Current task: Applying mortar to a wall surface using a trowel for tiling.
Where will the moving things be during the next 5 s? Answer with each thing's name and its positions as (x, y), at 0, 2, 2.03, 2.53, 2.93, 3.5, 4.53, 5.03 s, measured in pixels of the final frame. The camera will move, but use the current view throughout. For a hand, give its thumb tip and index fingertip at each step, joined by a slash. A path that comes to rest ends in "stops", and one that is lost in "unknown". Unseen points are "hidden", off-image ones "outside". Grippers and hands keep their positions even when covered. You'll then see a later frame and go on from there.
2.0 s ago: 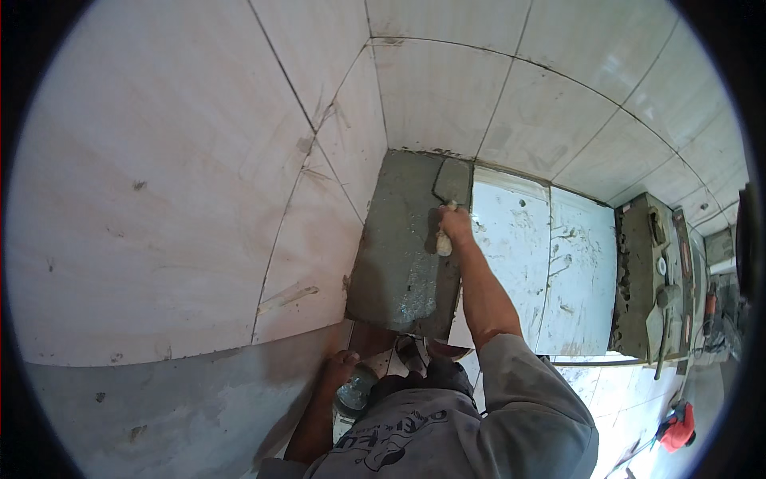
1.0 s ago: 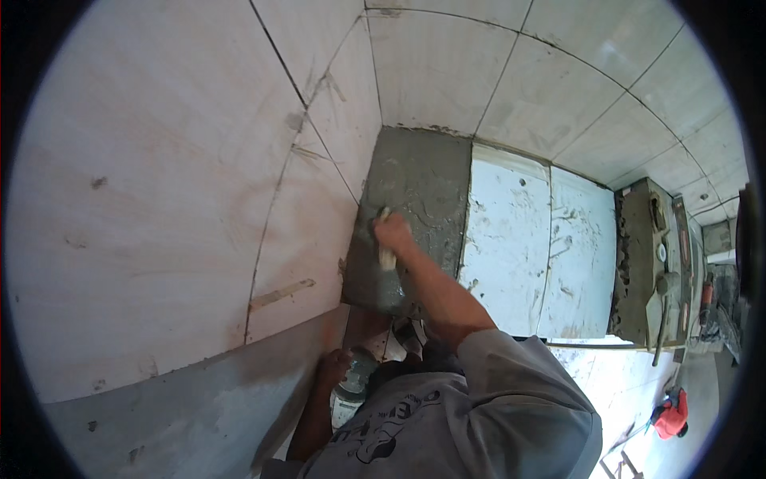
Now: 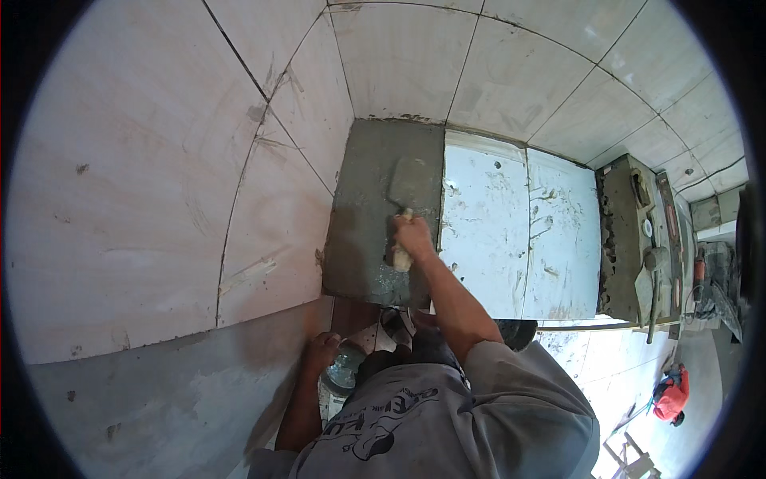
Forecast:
steel trowel with wooden handle: (407, 204) (339, 357) (337, 358) (342, 351) (351, 344) (355, 340) (368, 352) (367, 364)
left hand: (336, 339)/(337, 337) (429, 397)/(431, 391) (430, 395)/(431, 389) (410, 398)/(413, 390) (406, 399)/(408, 391) stops
right hand: (394, 219)/(397, 225) (345, 354)/(337, 349) (341, 356)/(332, 351) (351, 346)/(345, 341) (362, 339)/(356, 336) (364, 333)/(356, 338) (375, 349)/(368, 348) (375, 364)/(370, 359)

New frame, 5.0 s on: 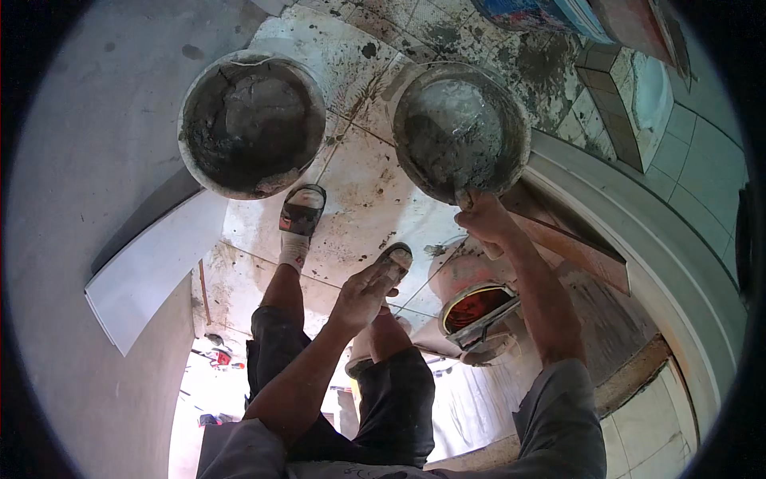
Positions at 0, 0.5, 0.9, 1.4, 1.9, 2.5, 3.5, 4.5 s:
steel trowel with wooden handle: (461, 192) (454, 183) (520, 351) (597, 452) (596, 418) (606, 417) (606, 407) (606, 405)
left hand: (390, 274)/(391, 266) (375, 276)/(378, 269) (287, 270)/(290, 256) (602, 435)/(580, 368) (591, 429)/(580, 408) (585, 433)/(572, 420) (596, 434)/(587, 422) (606, 429)/(601, 413)
right hand: (462, 216)/(465, 202) (444, 213)/(445, 208) (492, 388)/(482, 380) (568, 468)/(570, 459) (573, 434)/(578, 431) (601, 429)/(582, 425) (599, 422)/(589, 412) (595, 419)/(586, 414)

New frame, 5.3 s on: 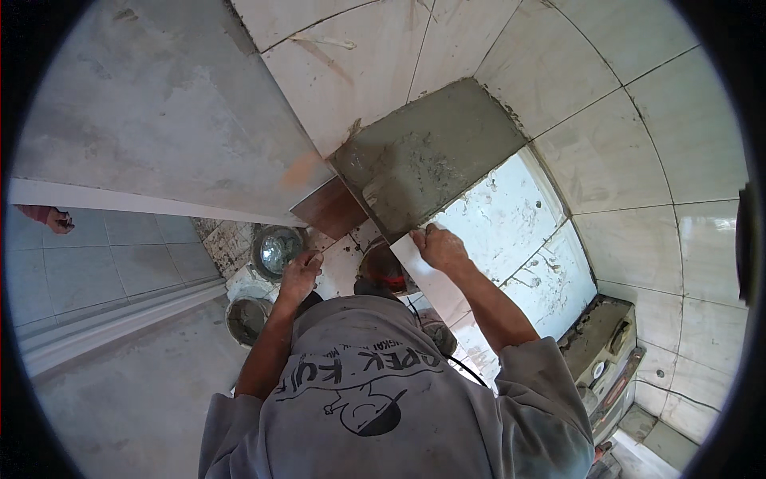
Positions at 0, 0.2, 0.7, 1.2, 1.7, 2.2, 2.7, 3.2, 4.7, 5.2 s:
steel trowel with wooden handle: (405, 220) (439, 194) (435, 205) (402, 226) (410, 215) (418, 206) (477, 166) (411, 173) (421, 156) (447, 146)
left hand: (318, 257)/(319, 255) (313, 260)/(313, 259) (315, 262)/(315, 262) (322, 261)/(321, 260) (318, 263)/(318, 263) (311, 269)/(311, 267) (311, 264)/(311, 265) (311, 262)/(311, 261) (311, 269)/(310, 270) (312, 274)/(309, 274)
right hand: (416, 232)/(430, 234) (446, 208)/(461, 210) (440, 212)/(437, 232) (408, 239)/(414, 251) (420, 231)/(436, 233) (427, 217)/(442, 218) (483, 178)/(496, 189) (421, 185)/(437, 190) (428, 165)/(435, 178) (455, 155)/(466, 164)

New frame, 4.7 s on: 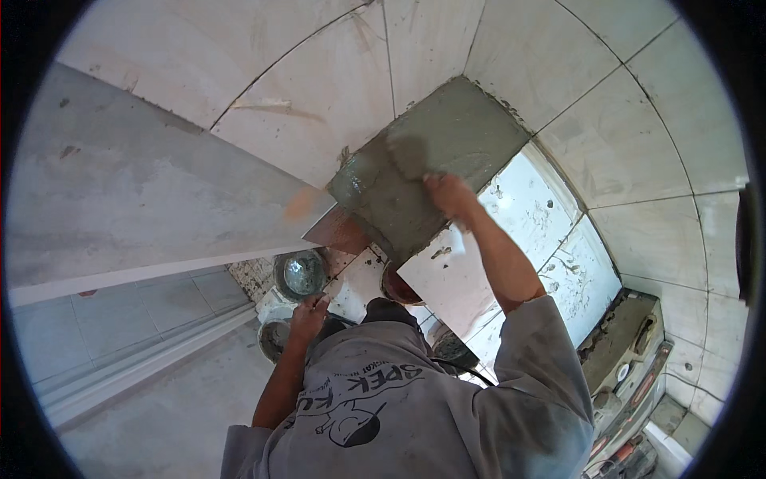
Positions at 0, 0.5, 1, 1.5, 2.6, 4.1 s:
steel trowel with wooden handle: (420, 170) (445, 156) (409, 224) (459, 230) (396, 248) (389, 209)
left hand: (325, 298)/(325, 297) (327, 302)/(325, 300) (336, 302)/(336, 298) (343, 291)/(343, 289) (301, 254)/(306, 248) (296, 253)/(300, 247)
right hand: (428, 179)/(439, 191) (454, 166)/(469, 172) (420, 236)/(435, 242) (461, 249)/(457, 261) (379, 259)/(379, 266) (377, 220)/(377, 234)

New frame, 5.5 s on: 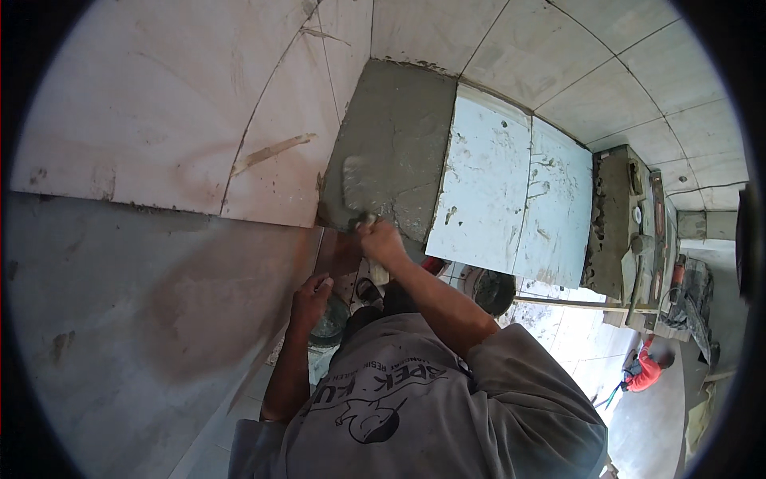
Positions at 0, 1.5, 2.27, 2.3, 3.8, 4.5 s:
steel trowel with wooden handle: (363, 204) (350, 267) (394, 314) (388, 321) (331, 311) (337, 315)
left hand: (329, 281)/(325, 276) (335, 306)/(332, 301) (406, 364)/(399, 360) (415, 369)/(407, 365) (416, 348)/(420, 341) (418, 342)/(422, 335)
right hand: (363, 223)/(376, 229) (357, 294)/(373, 285) (413, 324)/(417, 311) (411, 328)/(415, 314) (338, 311)/(339, 307) (345, 313)/(345, 308)

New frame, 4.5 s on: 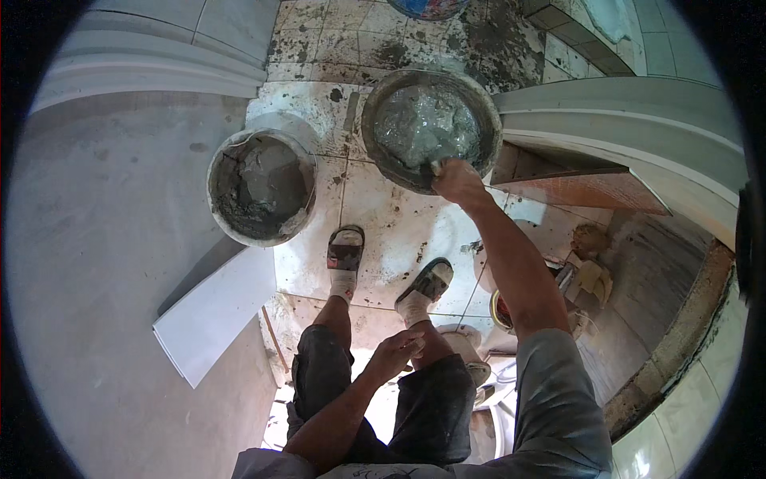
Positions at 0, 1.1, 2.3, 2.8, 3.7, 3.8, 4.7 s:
steel trowel with wooden handle: (429, 158) (412, 173) (703, 373) (698, 351) (697, 336) (696, 335) (702, 318)
left hand: (419, 342)/(421, 335) (308, 299)/(309, 289) (457, 326)/(430, 301) (672, 356)/(648, 324) unknown
right hand: (439, 178)/(443, 174) (420, 219)/(425, 211) (688, 394)/(683, 386) (689, 357)/(693, 357) (700, 334)/(688, 332) (701, 330)/(689, 328) (706, 312)/(702, 306)

